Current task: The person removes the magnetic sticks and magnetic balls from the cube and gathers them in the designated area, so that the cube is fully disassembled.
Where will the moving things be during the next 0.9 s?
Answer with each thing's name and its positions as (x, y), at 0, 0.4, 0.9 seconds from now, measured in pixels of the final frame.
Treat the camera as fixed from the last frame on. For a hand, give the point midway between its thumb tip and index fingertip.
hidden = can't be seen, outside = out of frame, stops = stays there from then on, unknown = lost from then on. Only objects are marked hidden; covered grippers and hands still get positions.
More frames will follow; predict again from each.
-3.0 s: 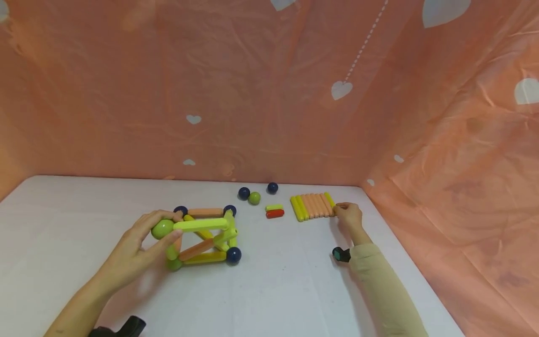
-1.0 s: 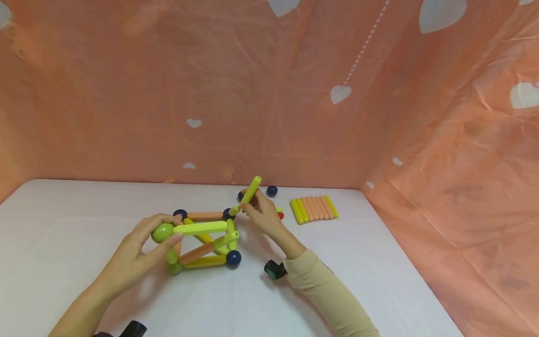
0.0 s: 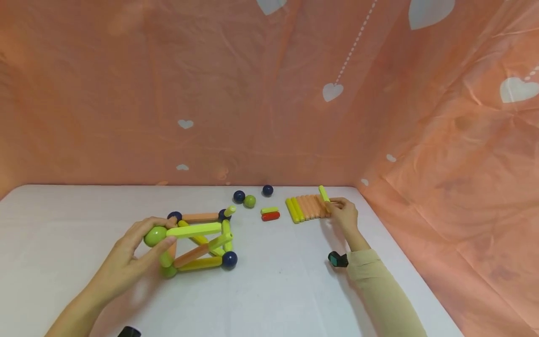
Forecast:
right hand: (325, 201) (334, 207) (307, 200)

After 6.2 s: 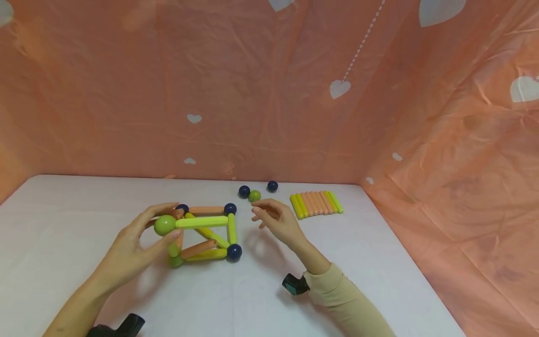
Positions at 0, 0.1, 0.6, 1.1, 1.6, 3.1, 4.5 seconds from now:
long lime magnetic stick: (202, 223) (202, 223) (202, 225) (207, 232) (264, 218) (305, 233) (305, 233)
long peach magnetic stick: (200, 249) (200, 249) (200, 249) (200, 249) (200, 249) (200, 249) (270, 234)
right hand: (248, 209) (237, 209) (206, 225) (210, 234) (264, 222) (233, 240) (272, 235)

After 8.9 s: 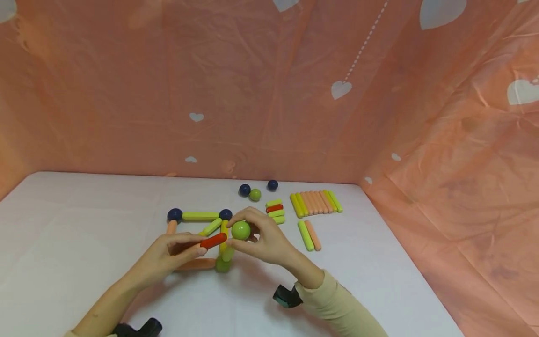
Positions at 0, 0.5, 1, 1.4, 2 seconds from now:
green magnetic ball: (241, 230) (247, 226) (262, 213) (267, 194) (261, 180)
left hand: (203, 244) (204, 244) (205, 246) (191, 252) (167, 265)
right hand: (225, 235) (229, 232) (243, 209) (259, 191) (257, 180)

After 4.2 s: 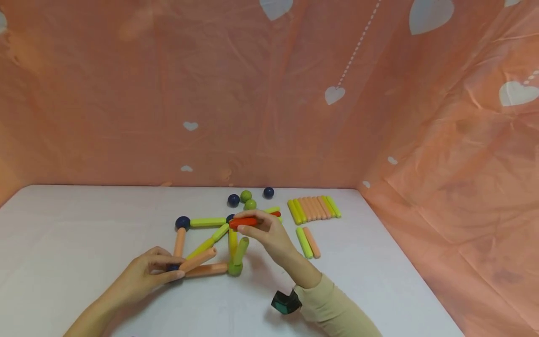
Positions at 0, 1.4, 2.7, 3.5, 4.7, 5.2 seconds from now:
short red magnetic stick: (243, 223) (275, 235) stops
long lime magnetic stick: (241, 252) (241, 252) (301, 230) (317, 240) stops
right hand: (233, 223) (249, 250) (290, 237) (315, 244) (202, 250) (209, 265)

